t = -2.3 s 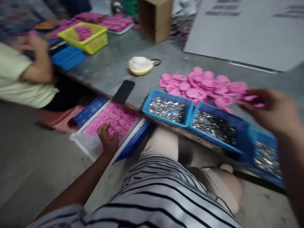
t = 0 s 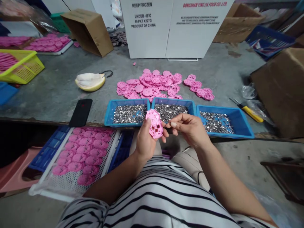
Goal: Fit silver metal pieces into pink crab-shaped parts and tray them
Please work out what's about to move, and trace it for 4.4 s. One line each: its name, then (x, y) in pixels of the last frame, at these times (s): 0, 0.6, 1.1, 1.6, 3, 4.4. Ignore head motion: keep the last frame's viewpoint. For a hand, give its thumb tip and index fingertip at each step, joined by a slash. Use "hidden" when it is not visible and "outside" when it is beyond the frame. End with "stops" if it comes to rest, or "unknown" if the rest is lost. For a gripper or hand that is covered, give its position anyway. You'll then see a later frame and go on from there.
small silver metal piece: (167, 125) (159, 128) (159, 129) hidden hidden hidden
small silver metal piece: hidden hidden hidden hidden (166, 118) (159, 122)
left hand: (154, 116)/(161, 121) (152, 116)/(157, 115) (152, 117)/(158, 115) (153, 116)/(161, 119) (160, 118)/(157, 119) (156, 120)/(155, 105)
right hand: (170, 124)/(171, 123) (158, 125)/(164, 131) (157, 127)/(164, 132) (164, 114)/(167, 115) (165, 120)/(166, 118) (159, 121)/(161, 124)

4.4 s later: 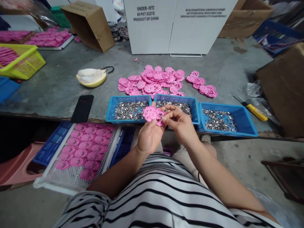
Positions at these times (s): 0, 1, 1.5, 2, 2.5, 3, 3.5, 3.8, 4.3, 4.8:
pink crab-shaped plastic part: (154, 115) (107, 106) (113, 108) (138, 111) (145, 115) (147, 116) (150, 114) stops
small silver metal piece: hidden hidden hidden (149, 113) (156, 119) (159, 120) (160, 116) (158, 117) hidden hidden
left hand: (158, 116)/(157, 101) (104, 107)/(105, 92) (112, 108)/(113, 97) (150, 114)/(143, 109) (158, 115)/(149, 113) (161, 116)/(152, 115) (155, 117)/(152, 101) (159, 123)/(150, 106) (160, 125)/(150, 108) (157, 120)/(152, 105)
right hand: (161, 117)/(163, 120) (140, 112)/(137, 113) (138, 108)/(135, 108) (149, 114)/(151, 113) (156, 117)/(158, 121) (160, 119)/(159, 123) (160, 114)/(164, 119) (156, 116)/(162, 121) (155, 115)/(161, 122) (159, 114)/(165, 115)

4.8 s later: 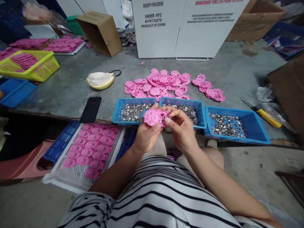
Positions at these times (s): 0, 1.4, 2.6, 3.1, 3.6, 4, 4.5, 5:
pink crab-shaped plastic part: (155, 118) (160, 121) (181, 125) (177, 123) (182, 123) (182, 126) stops
small silver metal piece: hidden hidden (189, 127) (185, 125) (190, 124) (185, 128) (185, 128) (184, 130)
left hand: (162, 123)/(158, 107) (163, 120)/(161, 107) (196, 127)/(182, 118) (191, 126)/(180, 116) (185, 120)/(185, 113) (185, 121)/(186, 110) (186, 121)/(187, 110) (183, 123)/(183, 105)
right hand: (165, 117)/(170, 118) (213, 121)/(204, 120) (190, 129)/(191, 130) (184, 125)/(189, 129) (192, 121)/(193, 127) (187, 126)/(188, 130) (186, 127)/(188, 131) (184, 127)/(187, 133)

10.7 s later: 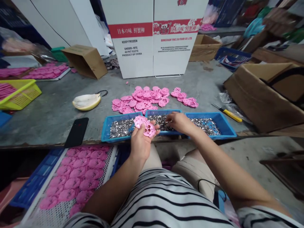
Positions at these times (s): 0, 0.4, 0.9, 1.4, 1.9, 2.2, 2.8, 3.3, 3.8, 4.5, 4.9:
pink crab-shaped plastic part: (144, 126) (143, 131) (146, 128) (153, 129) (151, 129) (150, 124) (146, 124) (147, 124) (149, 124) (153, 127) (153, 127)
small silver metal piece: hidden hidden hidden hidden (166, 119) (163, 124) (156, 124) (156, 125) (156, 128) (156, 130) (156, 131)
left hand: (145, 123)/(146, 119) (145, 126)/(144, 125) (149, 123)/(148, 123) (158, 125)/(156, 125) (157, 126)/(155, 126) (159, 126)/(155, 123) (157, 126)/(150, 123) (153, 127)/(147, 121) (158, 128)/(150, 122) (152, 125)/(156, 115) (153, 125)/(157, 116)
right hand: (167, 124)/(165, 123) (170, 124)/(167, 125) (171, 122)/(168, 124) (169, 121)/(164, 120) (162, 119)/(168, 119) (163, 123)/(165, 125) (161, 128)/(154, 126) (160, 129)/(155, 128) (154, 127)/(160, 129) (155, 127)/(160, 132) (154, 129)/(161, 134)

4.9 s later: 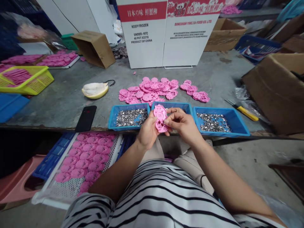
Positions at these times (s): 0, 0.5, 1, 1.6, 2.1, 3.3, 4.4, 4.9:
pink crab-shaped plastic part: (161, 118) (161, 119) (157, 118) (155, 117) (153, 114) (154, 117) (153, 117) (143, 116)
small silver metal piece: hidden hidden hidden (169, 115) (165, 121) (162, 119) (160, 120) hidden
left hand: (160, 116)/(165, 107) (161, 116)/(165, 107) (156, 117)/(159, 114) (163, 121)/(157, 114) (164, 119)/(155, 114) (159, 121)/(155, 103) (158, 120)/(155, 102) (142, 117)/(141, 102)
right hand: (161, 120)/(168, 125) (160, 121)/(167, 120) (172, 114)/(171, 116) (168, 117)/(168, 114) (161, 123)/(166, 120) (161, 118)/(165, 121) (161, 118)/(163, 121) (157, 110)/(157, 110)

